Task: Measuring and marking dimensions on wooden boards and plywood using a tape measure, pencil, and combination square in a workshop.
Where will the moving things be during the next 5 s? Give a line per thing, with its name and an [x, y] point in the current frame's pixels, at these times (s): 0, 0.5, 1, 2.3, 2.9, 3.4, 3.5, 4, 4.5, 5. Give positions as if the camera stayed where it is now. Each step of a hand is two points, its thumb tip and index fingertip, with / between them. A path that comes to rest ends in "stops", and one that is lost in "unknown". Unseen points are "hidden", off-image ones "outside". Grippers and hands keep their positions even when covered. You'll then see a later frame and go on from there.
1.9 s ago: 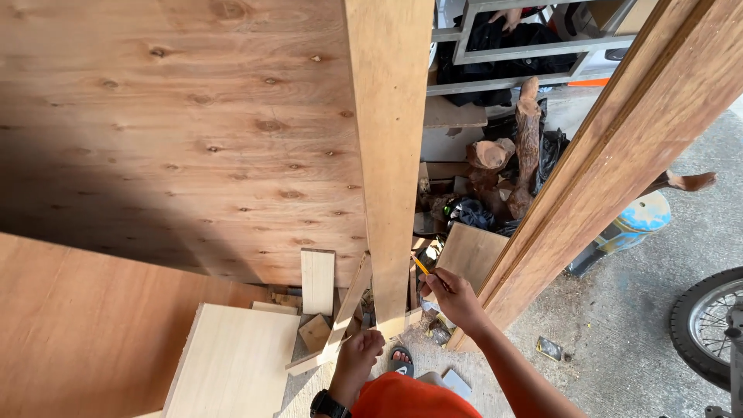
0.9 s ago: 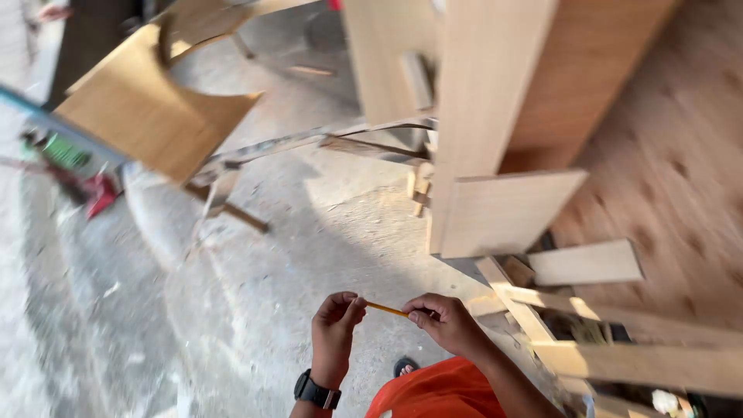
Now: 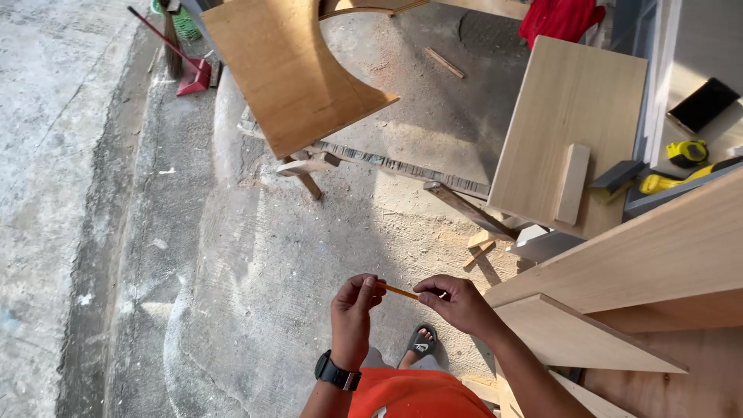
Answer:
yellow pencil: [399, 291] [407, 217] hidden [244, 82] [215, 78] [325, 92] [350, 103] [370, 130] [365, 115] [369, 147]
yellow and black tape measure: [687, 152] [687, 152] [686, 152] [374, 165] [364, 178] [388, 249] [388, 264] [387, 284] [390, 218] [379, 191]
brown plywood piece with curved cutout and pointed tips: [284, 79] [284, 79] [284, 79] [284, 79] [287, 73] [396, 112] [415, 130] [427, 169] [439, 166] [439, 166]
left hand: [372, 281]/[380, 283] [406, 181]/[419, 184] [464, 141]/[460, 148] [259, 75]/[259, 82] [231, 65]/[219, 67] [346, 86]/[333, 79] [371, 99]/[360, 92] [400, 126]/[392, 120] [380, 124]/[373, 122] [370, 159]/[380, 164]
right hand: [420, 298]/[415, 292] [513, 209]/[506, 206] [647, 129]/[675, 130] [364, 125]/[367, 127] [347, 138]/[360, 143] [392, 207]/[399, 209] [396, 225]/[402, 229] [401, 252]/[402, 259] [397, 181]/[409, 188] [367, 164]/[386, 173]

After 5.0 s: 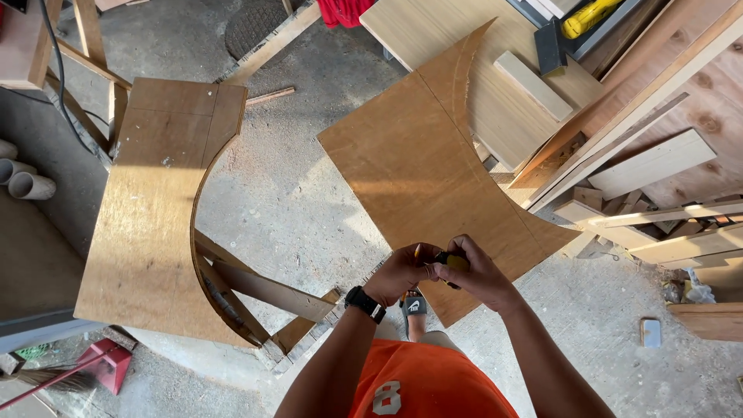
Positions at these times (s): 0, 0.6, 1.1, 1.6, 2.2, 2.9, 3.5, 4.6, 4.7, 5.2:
yellow pencil: [420, 257] [316, 180] [314, 158] [312, 138] [308, 139] [307, 138] [305, 138] [315, 129] [314, 131] [312, 144]
yellow and black tape measure: [450, 264] [482, 342] [476, 335] [475, 328] [469, 335] [463, 340] [461, 338] [472, 328] stops
left hand: [442, 265]/[442, 254] [333, 159]/[333, 164] [322, 134]/[324, 141] [323, 134]/[324, 129] [322, 134]/[321, 129] [320, 133]/[320, 128] [318, 133]/[318, 128] [332, 129]/[332, 122] [332, 131]/[331, 124] [327, 143]/[315, 135]
right hand: [438, 268]/[447, 251] [479, 334]/[470, 342] [470, 331]/[463, 335] [469, 325]/[463, 321] [467, 329]/[464, 325] [462, 337]/[458, 332] [459, 334]/[457, 333] [467, 323]/[466, 323] stops

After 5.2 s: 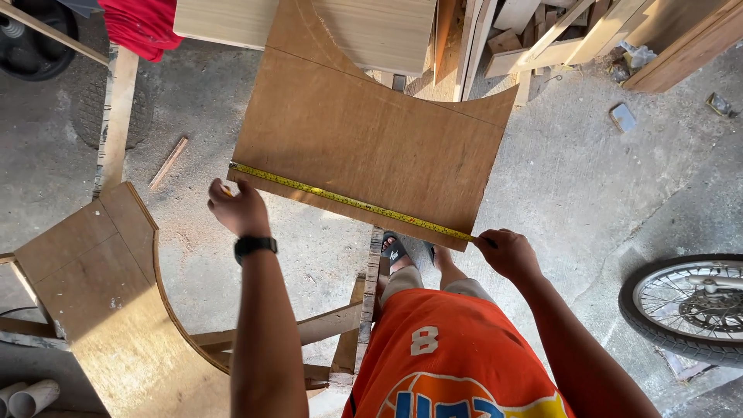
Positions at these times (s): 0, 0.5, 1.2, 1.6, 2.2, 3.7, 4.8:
yellow pencil: [229, 192] [374, 213] [371, 221] [388, 240] [465, 291] [452, 263] [465, 266]
left hand: [241, 181]/[225, 182] [382, 211]/[375, 203] [390, 220]/[368, 213] [404, 230]/[386, 233] [472, 241]/[471, 248] [466, 238]/[461, 240] [463, 236]/[460, 236]
right hand: [479, 243]/[477, 242] [475, 236]/[471, 234] [474, 243]/[470, 238] [472, 246]/[468, 240] [474, 248]/[470, 242] [233, 155]/[226, 159] [233, 164]/[230, 165]

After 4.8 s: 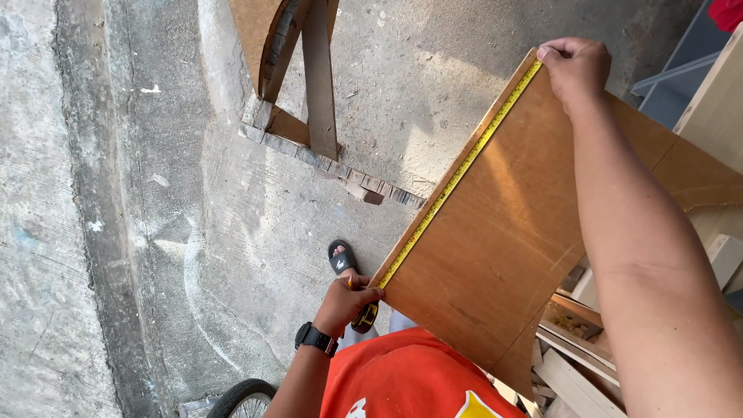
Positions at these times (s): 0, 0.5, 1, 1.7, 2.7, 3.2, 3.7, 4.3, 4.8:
yellow pencil: [349, 283] [351, 288] [349, 290] [349, 285] [407, 282] [440, 280] [488, 293] [413, 279] [413, 277]
left hand: [382, 291]/[381, 286] [380, 292]/[380, 292] [377, 290]/[372, 304] [377, 290]/[374, 294] [378, 283]/[374, 287] [380, 284]/[381, 288] stops
right hand: [540, 50]/[541, 45] [539, 50]/[536, 49] [550, 52]/[539, 49] [489, 229]/[485, 217] [352, 280]/[350, 275] [454, 239]/[462, 231] [474, 275]/[454, 265] [400, 259]/[391, 249] [398, 254]/[393, 245]

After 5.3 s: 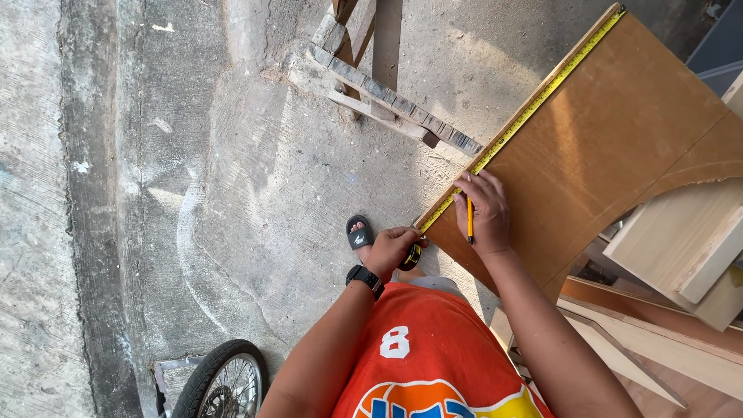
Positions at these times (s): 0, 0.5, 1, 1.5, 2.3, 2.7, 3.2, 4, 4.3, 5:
yellow pencil: [470, 216] [473, 213] [479, 224] [457, 245] [465, 232] [466, 207] [447, 206] [430, 212] stops
right hand: [456, 194]/[454, 182] [456, 194]/[454, 183] [462, 203]/[464, 193] [437, 226]/[434, 218] [446, 214]/[445, 209] [443, 206]/[439, 198] [432, 220]/[429, 211] [426, 224]/[420, 218] stops

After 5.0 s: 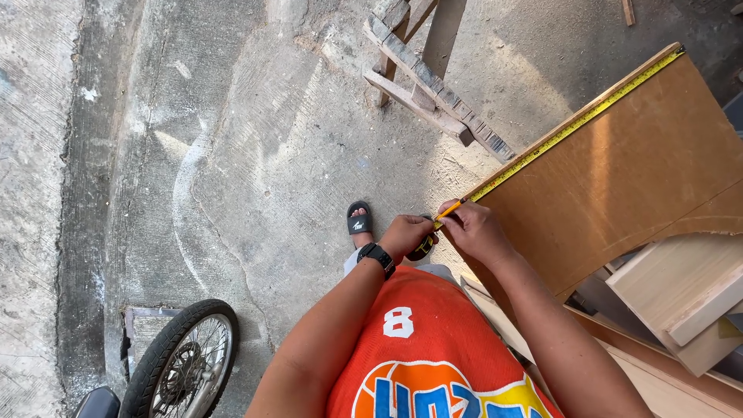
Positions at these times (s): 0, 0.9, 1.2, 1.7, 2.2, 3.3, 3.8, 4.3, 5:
yellow pencil: [449, 210] [445, 212] [465, 204] [455, 209] [453, 210] [453, 212] [461, 207] [610, 263] [603, 273]
brown plywood piece with curved cutout and pointed tips: [633, 195] [633, 195] [633, 195] [633, 195] [633, 195] [633, 195] [633, 195] [627, 197] [643, 208]
right hand: [444, 219]/[440, 213] [440, 216]/[441, 216] [446, 209]/[446, 206] [445, 218]/[443, 214] [442, 220]/[440, 217] [444, 218]/[441, 216] [448, 214]/[446, 211] [593, 259]/[597, 254] [591, 262]/[596, 269]

